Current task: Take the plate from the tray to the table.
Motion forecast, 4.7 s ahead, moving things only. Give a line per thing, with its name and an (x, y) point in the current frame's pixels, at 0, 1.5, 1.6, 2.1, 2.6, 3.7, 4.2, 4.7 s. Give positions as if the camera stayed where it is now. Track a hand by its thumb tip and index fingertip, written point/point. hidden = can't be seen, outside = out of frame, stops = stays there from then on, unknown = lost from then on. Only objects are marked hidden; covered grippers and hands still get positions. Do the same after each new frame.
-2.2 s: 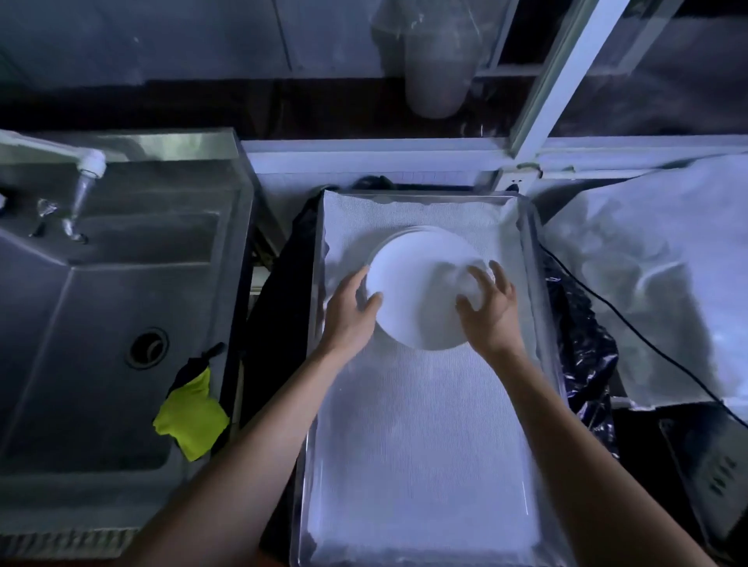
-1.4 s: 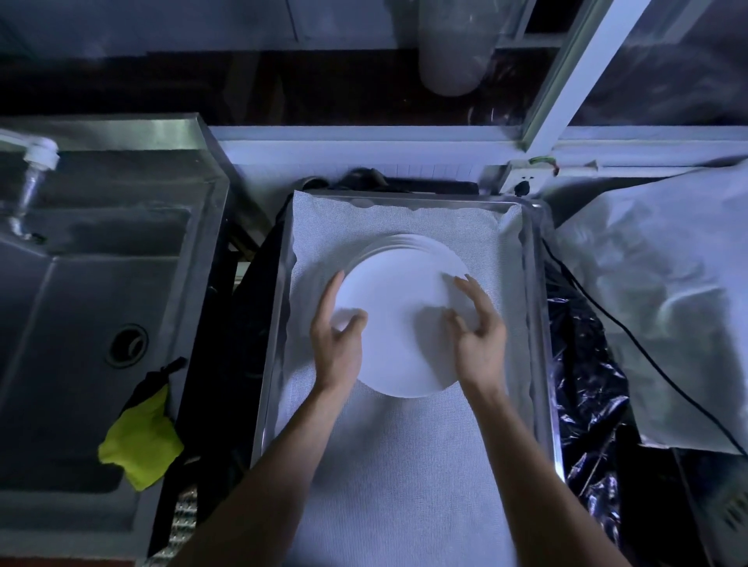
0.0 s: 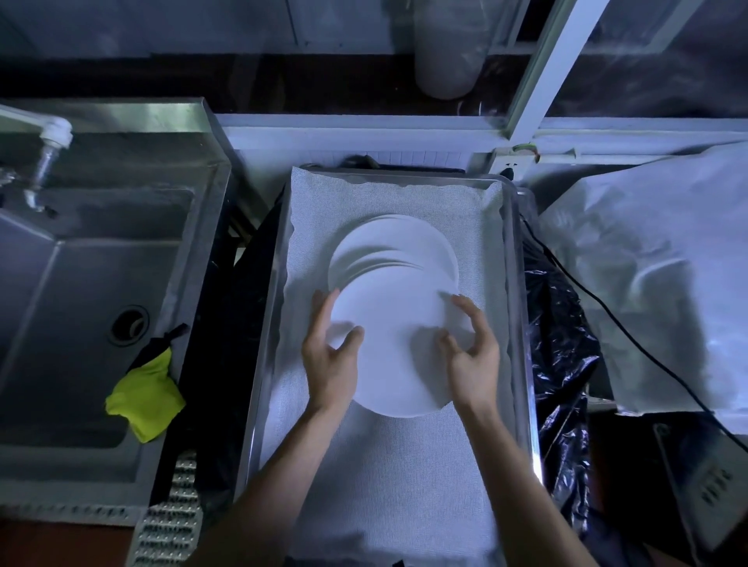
small stack of white plates: (396, 339) outside outside hidden hidden hidden hidden hidden
left hand: (359, 332)/(346, 292) outside outside unknown
right hand: (443, 338)/(451, 299) outside outside unknown

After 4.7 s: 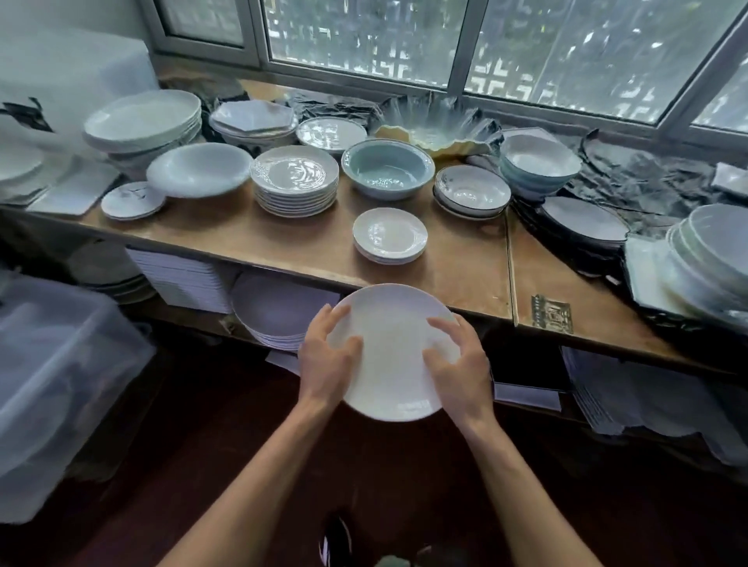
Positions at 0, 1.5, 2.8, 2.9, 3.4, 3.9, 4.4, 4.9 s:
small stack of white plates: (392, 352) (393, 222) (391, 226) (391, 226) hidden hidden hidden hidden
left hand: (354, 340)/(349, 305) (375, 217)/(374, 209) (502, 312)/(515, 312) (525, 363)/(539, 364) outside unknown
right hand: (430, 352)/(426, 322) (411, 235)/(412, 222) (502, 351)/(516, 348) (519, 405)/(536, 400) outside unknown

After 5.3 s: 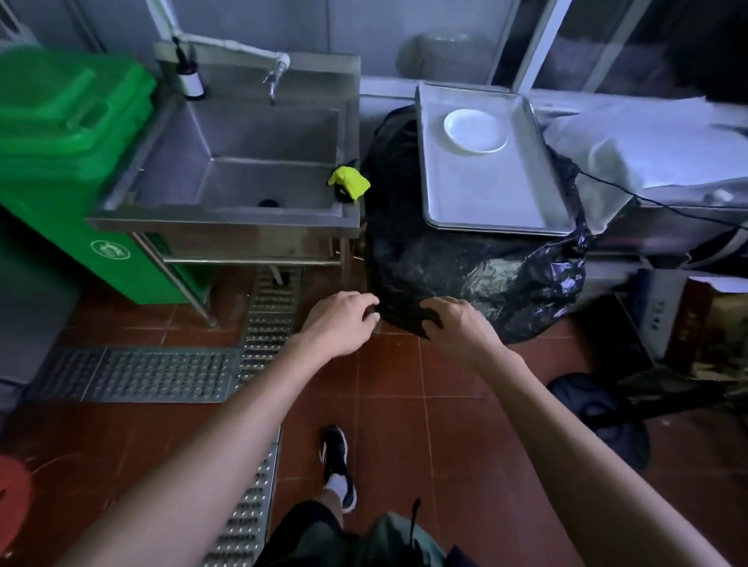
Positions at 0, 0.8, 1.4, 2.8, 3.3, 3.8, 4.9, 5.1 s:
white round plate: (476, 131) (476, 131) (476, 131) (488, 133) (516, 153) (595, 247) outside outside
left hand: (377, 311)/(377, 298) (435, 164)/(434, 154) (457, 126)/(454, 123) (466, 126)/(466, 113) (498, 143)/(504, 128) (585, 231)/(603, 220) outside outside
right hand: (428, 324)/(422, 305) (471, 181)/(468, 173) (498, 134)/(494, 130) (507, 132)/(510, 124) (538, 158)/(548, 152) (619, 263)/(641, 257) outside unknown

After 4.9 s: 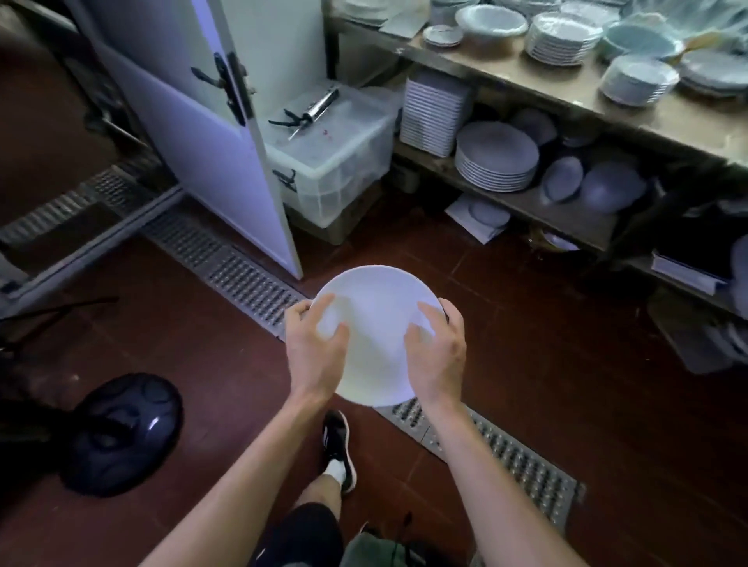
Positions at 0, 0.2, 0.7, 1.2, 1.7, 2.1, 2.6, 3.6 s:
white round plate: (378, 336) (418, 279) (508, 187) (618, 140) (635, 109) (657, 60) (666, 59) (649, 65)
left hand: (341, 322)/(334, 293) (388, 266)/(386, 241) (484, 177)/(488, 157) (589, 131)/(591, 113) (610, 102)/(612, 89) (634, 54)/(639, 44) (646, 53)/(646, 44) (628, 62)/(630, 53)
right hand: (418, 328)/(419, 304) (456, 277)/(457, 257) (542, 198)/(547, 183) (651, 150)/(656, 136) (660, 119)/(667, 108) (679, 68)/(690, 59) (681, 68)/(688, 63) (663, 73)/(667, 69)

